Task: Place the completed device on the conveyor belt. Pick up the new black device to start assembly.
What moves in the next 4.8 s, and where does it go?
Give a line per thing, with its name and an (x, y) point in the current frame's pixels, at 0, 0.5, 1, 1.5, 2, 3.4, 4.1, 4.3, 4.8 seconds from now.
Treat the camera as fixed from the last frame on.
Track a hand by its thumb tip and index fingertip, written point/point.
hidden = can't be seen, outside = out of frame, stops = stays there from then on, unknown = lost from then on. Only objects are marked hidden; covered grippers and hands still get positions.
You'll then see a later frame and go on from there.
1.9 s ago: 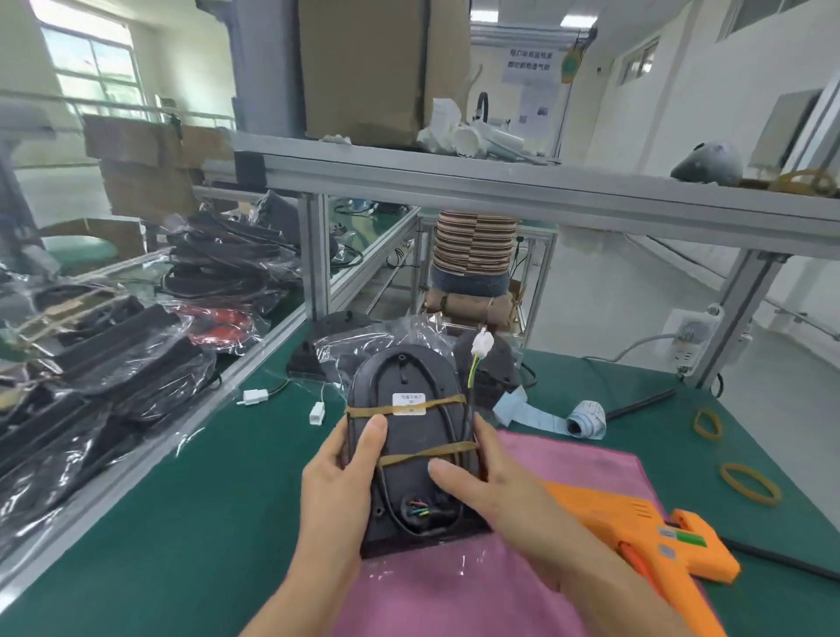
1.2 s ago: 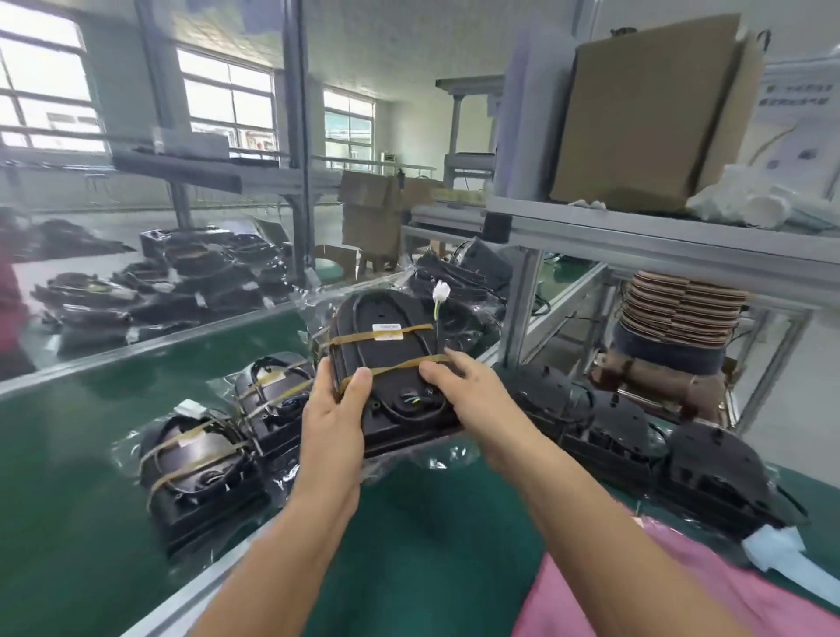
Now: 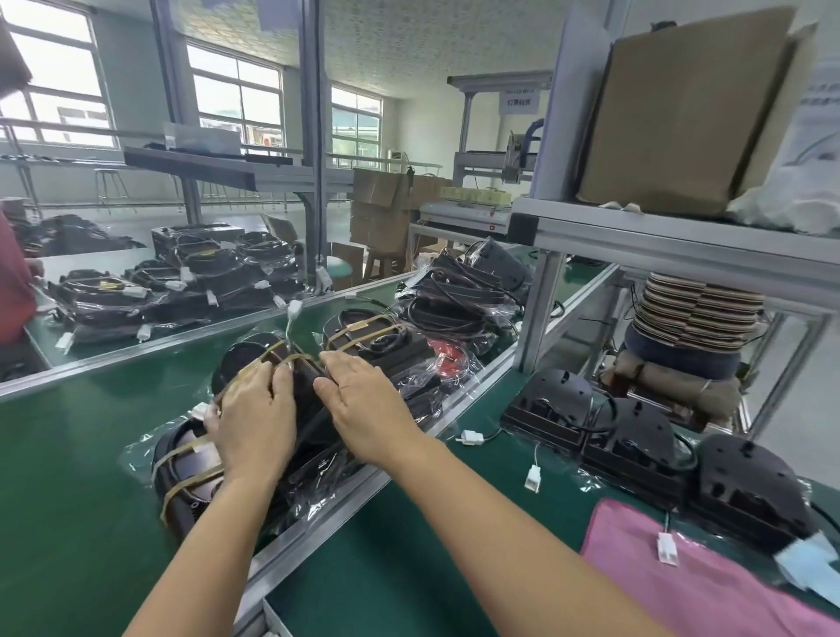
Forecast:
black device with cable: (639, 449) (639, 449) (639, 449) (643, 443) (648, 443) (739, 635) outside outside outside
black device with cable: (551, 407) (551, 407) (551, 407) (551, 407) (551, 407) (562, 420) stops
left hand: (274, 365)/(281, 372) (428, 393)/(406, 353) (647, 471)/(622, 441) (635, 482)/(658, 450) (629, 467)/(681, 438) (587, 461)/(592, 404) (698, 530)/(730, 527) outside (675, 597)/(713, 624)
right hand: (317, 375)/(322, 349) (500, 429)/(497, 404) (686, 530)/(693, 495) (703, 537)/(707, 513) outside/(818, 636) (772, 608)/(760, 552) outside outside outside

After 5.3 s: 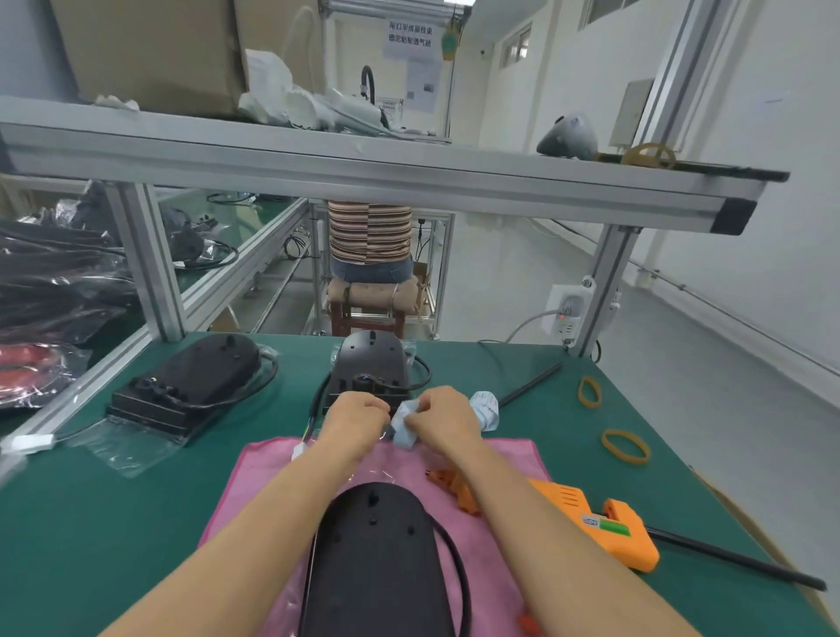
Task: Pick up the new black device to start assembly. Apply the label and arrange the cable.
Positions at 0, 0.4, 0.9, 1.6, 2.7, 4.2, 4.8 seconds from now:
black device with cable: (377, 578) (377, 578) (377, 578) (377, 578) (383, 613) (386, 603) (380, 606)
roll of labels on blue backing: (470, 412) (475, 411) (439, 436) (450, 430) (469, 425) stops
small white label: hidden hidden (438, 418) (448, 416) (369, 554) (372, 574) (372, 574)
left hand: (376, 428)/(394, 426) (433, 429)/(435, 395) (445, 423)/(439, 427) (448, 419)/(434, 437) (340, 512)/(347, 476) outside/(435, 621) (277, 510)/(284, 472)
right hand: (410, 420)/(416, 422) (432, 440)/(432, 433) (441, 417)/(442, 410) (450, 411)/(451, 416) (369, 532)/(377, 541) (435, 593)/(431, 576) (417, 568)/(412, 559)

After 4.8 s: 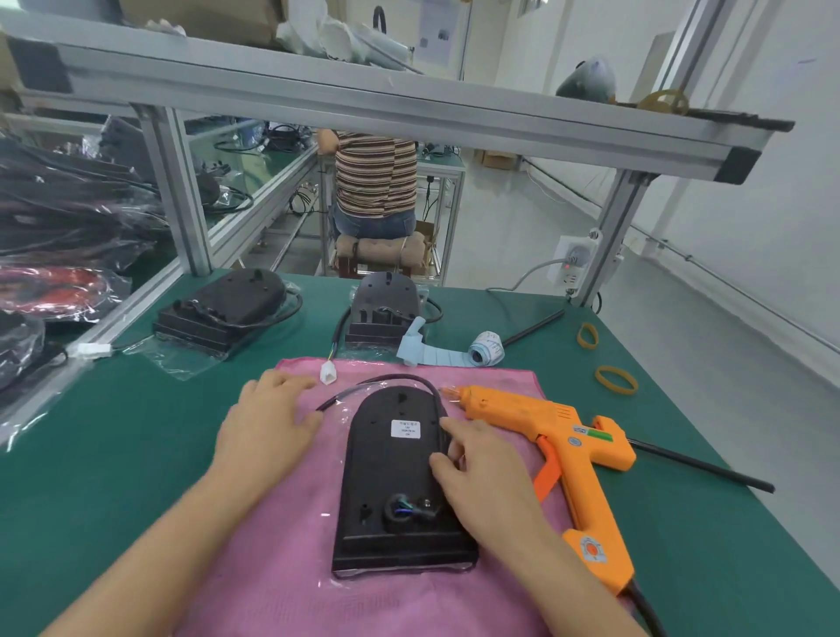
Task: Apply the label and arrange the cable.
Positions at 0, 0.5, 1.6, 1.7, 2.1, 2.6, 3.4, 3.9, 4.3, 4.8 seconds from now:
black device with cable: (402, 479) (403, 477) (405, 478) (405, 478) (399, 476) (395, 483) (400, 473) (400, 469) (397, 461) (397, 457)
left hand: (314, 406)/(317, 378) (288, 419)/(266, 414) (348, 398)/(368, 405) (327, 377)/(347, 388) (339, 393)/(342, 402) (341, 434)/(376, 419) (369, 521)/(365, 492) (322, 525)/(394, 497) (381, 534)/(406, 509) (406, 518)/(431, 494)
right hand: (434, 450)/(430, 443) (415, 444)/(443, 424) (468, 498)/(418, 494) (494, 485)/(461, 505) (412, 540)/(408, 438) (428, 531)/(404, 499) (451, 558)/(442, 556) (469, 474)/(475, 478) (443, 455)/(436, 449) (429, 459)/(416, 442)

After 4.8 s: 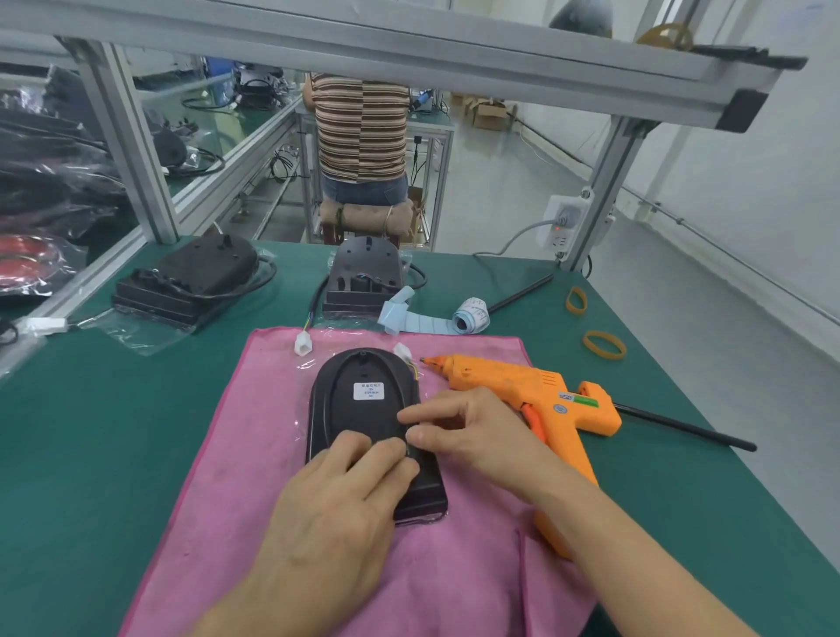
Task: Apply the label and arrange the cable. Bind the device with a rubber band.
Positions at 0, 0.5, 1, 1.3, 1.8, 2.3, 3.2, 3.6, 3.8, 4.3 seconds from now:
tan rubber band: (604, 344) (604, 344) (604, 344) (604, 344) (553, 325) (491, 303) (426, 341) (450, 361) (449, 365) (446, 375)
left hand: (381, 494)/(409, 467) (397, 474)/(414, 462) (400, 470)/(409, 467) (396, 414)/(405, 410) (428, 407)/(441, 361) (423, 395)/(441, 359) (439, 315)/(455, 302) (311, 337)/(308, 342) (352, 383)/(335, 400) (363, 387)/(353, 342)
right hand: (407, 432)/(395, 415) (394, 439)/(399, 435) (399, 453)/(412, 432) (394, 441)/(377, 428) (594, 340)/(593, 331) (505, 305)/(505, 309) (389, 370)/(410, 391) (411, 371)/(472, 389) (385, 380)/(424, 395) (402, 380)/(414, 400)

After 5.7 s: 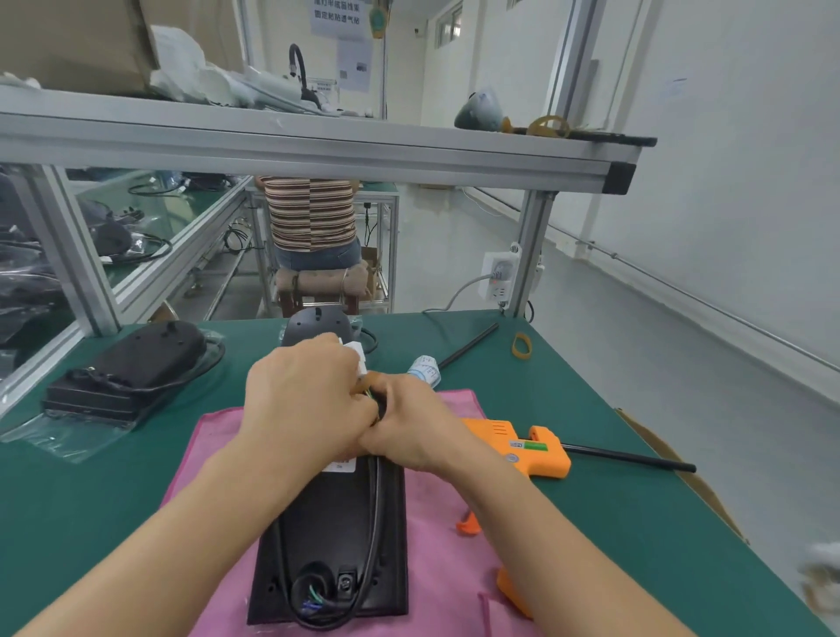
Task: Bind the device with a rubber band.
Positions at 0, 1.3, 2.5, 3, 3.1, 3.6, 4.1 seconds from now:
black device with cable: (331, 506) (336, 505) (328, 484) (338, 485) hidden hidden hidden
small white label: (340, 466) (339, 468) (342, 437) (342, 444) hidden hidden hidden
tan rubber band: hidden (298, 471) (335, 438) (338, 458) hidden hidden hidden
left hand: (361, 379)/(345, 383) (262, 481)/(268, 460) (318, 477)/(326, 442) (314, 478)/(325, 459) unknown
right hand: (334, 449)/(332, 409) (328, 457)/(332, 388) (389, 418)/(393, 420) (398, 461)/(405, 470) (400, 428)/(407, 439) unknown

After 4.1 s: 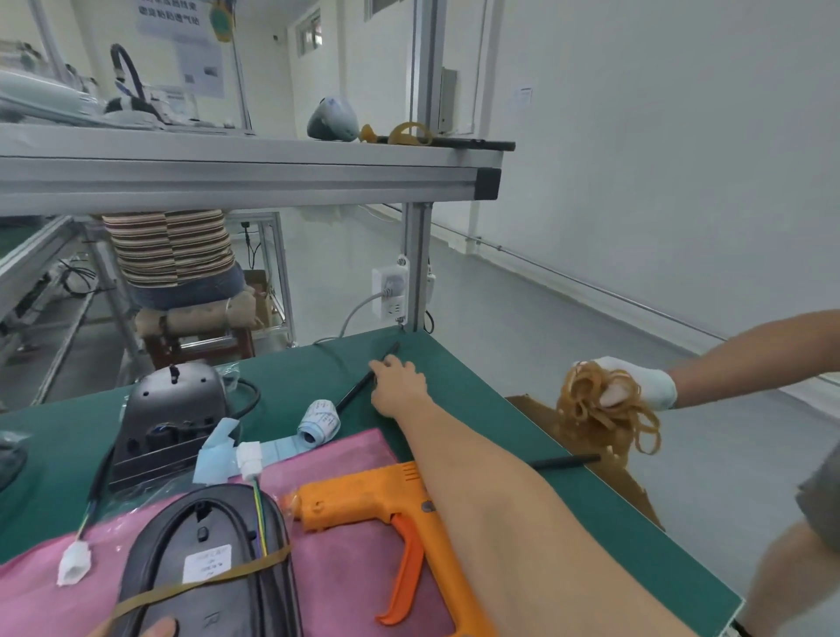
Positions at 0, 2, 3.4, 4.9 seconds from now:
black device with cable: hidden (218, 566) (117, 572) (190, 525)
small white label: hidden (206, 491) (112, 503) (213, 452)
tan rubber band: hidden (225, 505) (111, 519) (213, 466)

